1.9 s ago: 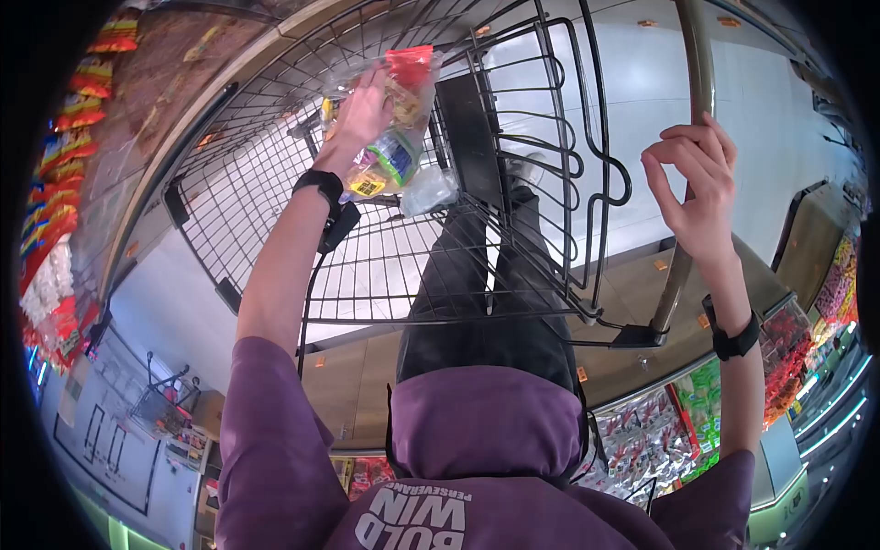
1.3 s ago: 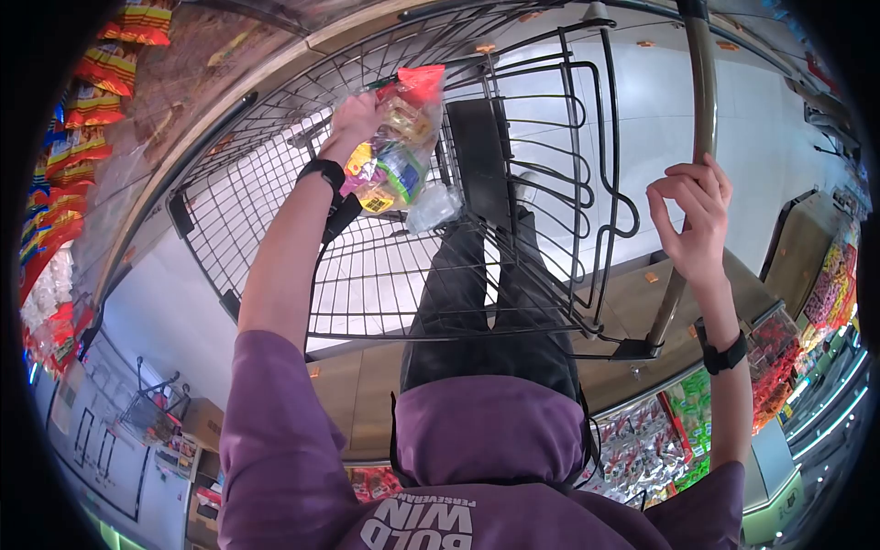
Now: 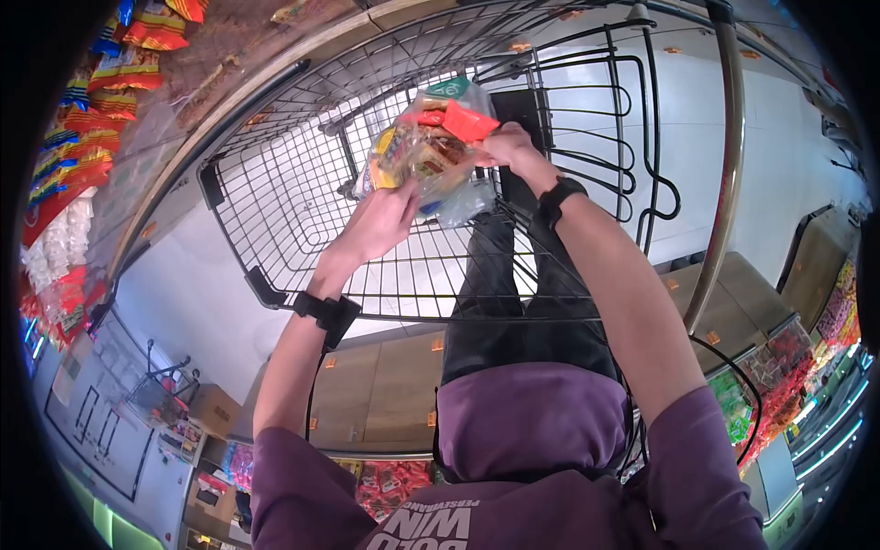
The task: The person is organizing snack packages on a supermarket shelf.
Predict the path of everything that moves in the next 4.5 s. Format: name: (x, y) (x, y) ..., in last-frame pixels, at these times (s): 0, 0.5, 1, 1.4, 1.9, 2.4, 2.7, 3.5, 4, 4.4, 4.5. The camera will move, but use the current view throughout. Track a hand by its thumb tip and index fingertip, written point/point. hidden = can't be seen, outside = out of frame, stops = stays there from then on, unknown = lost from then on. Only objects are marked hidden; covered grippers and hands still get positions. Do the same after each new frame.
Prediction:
red dried-date snack packet: (463, 122) (399, 184) (423, 172) (442, 117) (450, 114) (442, 134) (439, 111) (800, 337) (863, 277) hidden hidden
clear plastic bag of assorted snacks: (430, 151) (404, 167) (421, 163) (452, 111) (455, 99) stops
left hand: (413, 204)/(410, 199) (370, 144)/(352, 152) (354, 143)/(362, 135) (390, 89)/(394, 82) (397, 182)/(386, 166) (461, 270)/(450, 265) (453, 264)/(444, 262) (783, 305)/(763, 287) (849, 274)/(849, 262) unknown
right hand: (471, 140)/(478, 141) (451, 203)/(446, 199) (483, 181)/(488, 191) (519, 127)/(514, 139) (486, 125)/(486, 105) (459, 130)/(456, 123) (455, 135)/(457, 101) (821, 319)/(809, 296) (860, 274)/(857, 251) unknown

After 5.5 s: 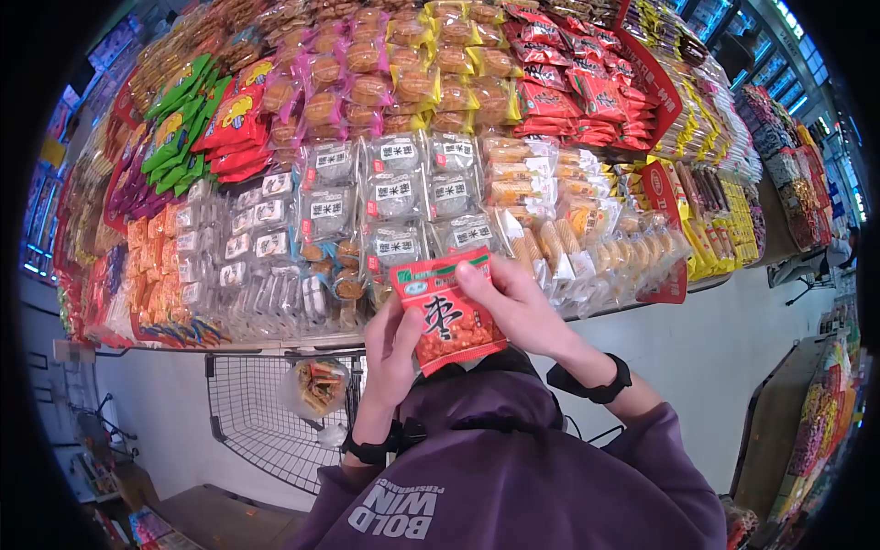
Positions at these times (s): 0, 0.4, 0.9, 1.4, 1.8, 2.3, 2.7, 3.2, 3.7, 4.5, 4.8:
red dried-date snack packet: (451, 311) (507, 245) (594, 189) (643, 184) (668, 198) (676, 211) (663, 213) (672, 218) (668, 219) (667, 234) (669, 233)
left hand: (410, 307)/(425, 282) (451, 247)/(467, 228) (572, 195)/(551, 174) (627, 209)/(633, 199) (649, 219)/(662, 214) (669, 240)/(650, 199) (662, 231)/(629, 199) (661, 237)/(651, 217) (658, 224)/(642, 208) (638, 219)/(635, 223) (636, 218)/(634, 219)
right hand: (455, 272)/(446, 285) (537, 239)/(537, 205) (613, 192)/(616, 168) (657, 212)/(662, 199) (682, 222)/(687, 216) (686, 217)/(693, 185) (674, 256)/(686, 192) (675, 229)/(656, 210) (680, 229)/(659, 208) (675, 249)/(654, 223) (678, 247)/(656, 222)

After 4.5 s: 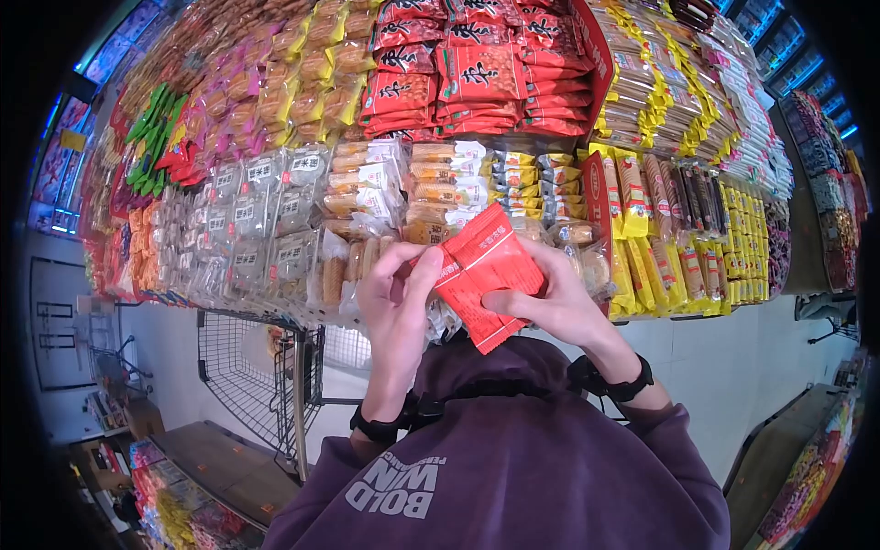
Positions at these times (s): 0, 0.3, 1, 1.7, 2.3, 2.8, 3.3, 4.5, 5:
red dried-date snack packet: (485, 276) (488, 275) (498, 267) (390, 84) (387, 92) (406, 79) stops
left hand: (432, 253)/(434, 257) (429, 250)/(430, 251) (479, 272)/(454, 239) (437, 279)/(435, 270) (468, 309)/(467, 304) (464, 307)/(462, 302) (451, 307)/(450, 299) (419, 118)/(424, 59) (417, 115)/(421, 54)
right hand: (487, 302)/(474, 257) (485, 302)/(474, 256) (496, 293)/(489, 244) (431, 95)/(416, 69) (391, 103)/(389, 65) (412, 37)/(401, 27) (439, 52)/(435, 20) (469, 123)/(447, 67) (445, 118)/(445, 47)

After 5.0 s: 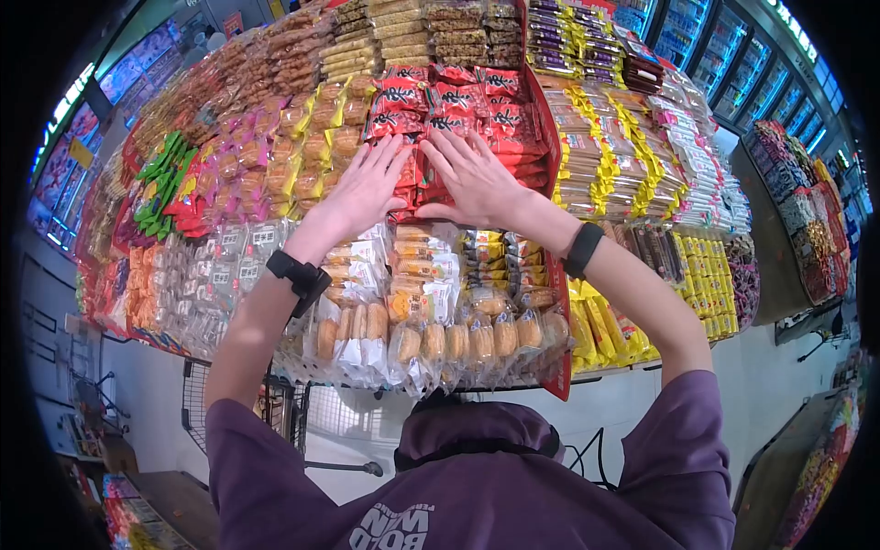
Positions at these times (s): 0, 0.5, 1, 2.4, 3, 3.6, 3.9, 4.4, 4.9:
red dried-date snack packet: (498, 81) (487, 65) (477, 50) (478, 71) (478, 71) (478, 75) (473, 73) (494, 75) (492, 75)
left hand: (401, 199)/(406, 146) (417, 200)/(408, 135) (387, 102)/(397, 70) (389, 103)/(410, 79) (404, 104)/(404, 75) (412, 98)/(412, 68) (413, 96)/(406, 63) (438, 104)/(446, 81) (457, 105)/(463, 75)
right hand: (424, 203)/(425, 141) (466, 118)/(460, 85) (483, 59)/(484, 29) (419, 80)/(406, 67) (453, 72)/(451, 54) (489, 91)/(477, 68) (483, 92)/(473, 66) (496, 87)/(493, 65) (503, 81)/(493, 70)

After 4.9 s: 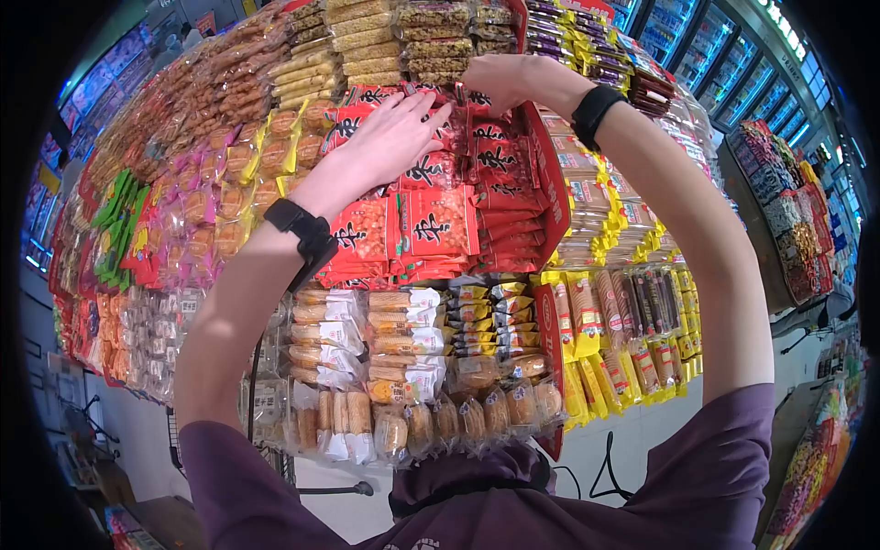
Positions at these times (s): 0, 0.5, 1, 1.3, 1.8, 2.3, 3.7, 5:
left hand: (437, 142)/(445, 101) (412, 137)/(431, 96) (434, 128)/(429, 93) (432, 121)/(426, 87) (430, 120)/(433, 96) (497, 176)/(499, 159) (357, 143)/(371, 99) (415, 130)/(415, 102)
right hand: (493, 105)/(480, 90) (499, 131)/(491, 105) (513, 156)/(493, 116) (508, 151)/(504, 118) (507, 120)/(491, 104) (501, 112)/(485, 102) (500, 119)/(477, 93) (455, 83)/(427, 75)

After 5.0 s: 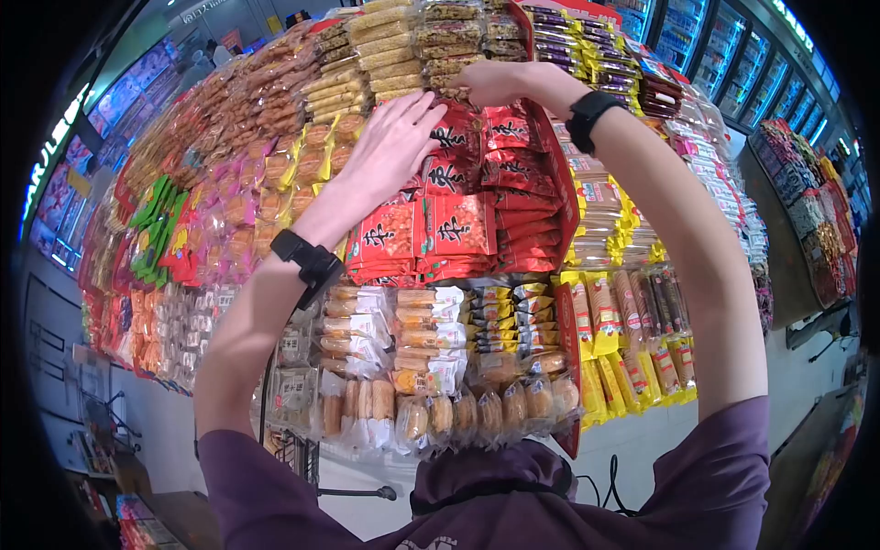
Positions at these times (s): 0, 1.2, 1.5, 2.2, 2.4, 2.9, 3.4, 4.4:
black wire shopping cart: (294, 461) (294, 461) (294, 461) (294, 461) (294, 461) (230, 484) (228, 487) (213, 459)
left hand: (435, 140)/(434, 115) (244, 401)/(250, 386) (244, 468)/(259, 453) (306, 547)/(314, 549) (286, 518)/(293, 519) (308, 484)/(300, 484) (306, 506)/(302, 502) (290, 500)/(281, 499)
right hand: (471, 97)/(446, 90) (330, 218)/(298, 216) (260, 493)/(230, 482) (306, 549)/(269, 530) (332, 512)/(311, 505) (374, 508)/(357, 500) (310, 476)/(295, 470) (294, 469)/(291, 465)

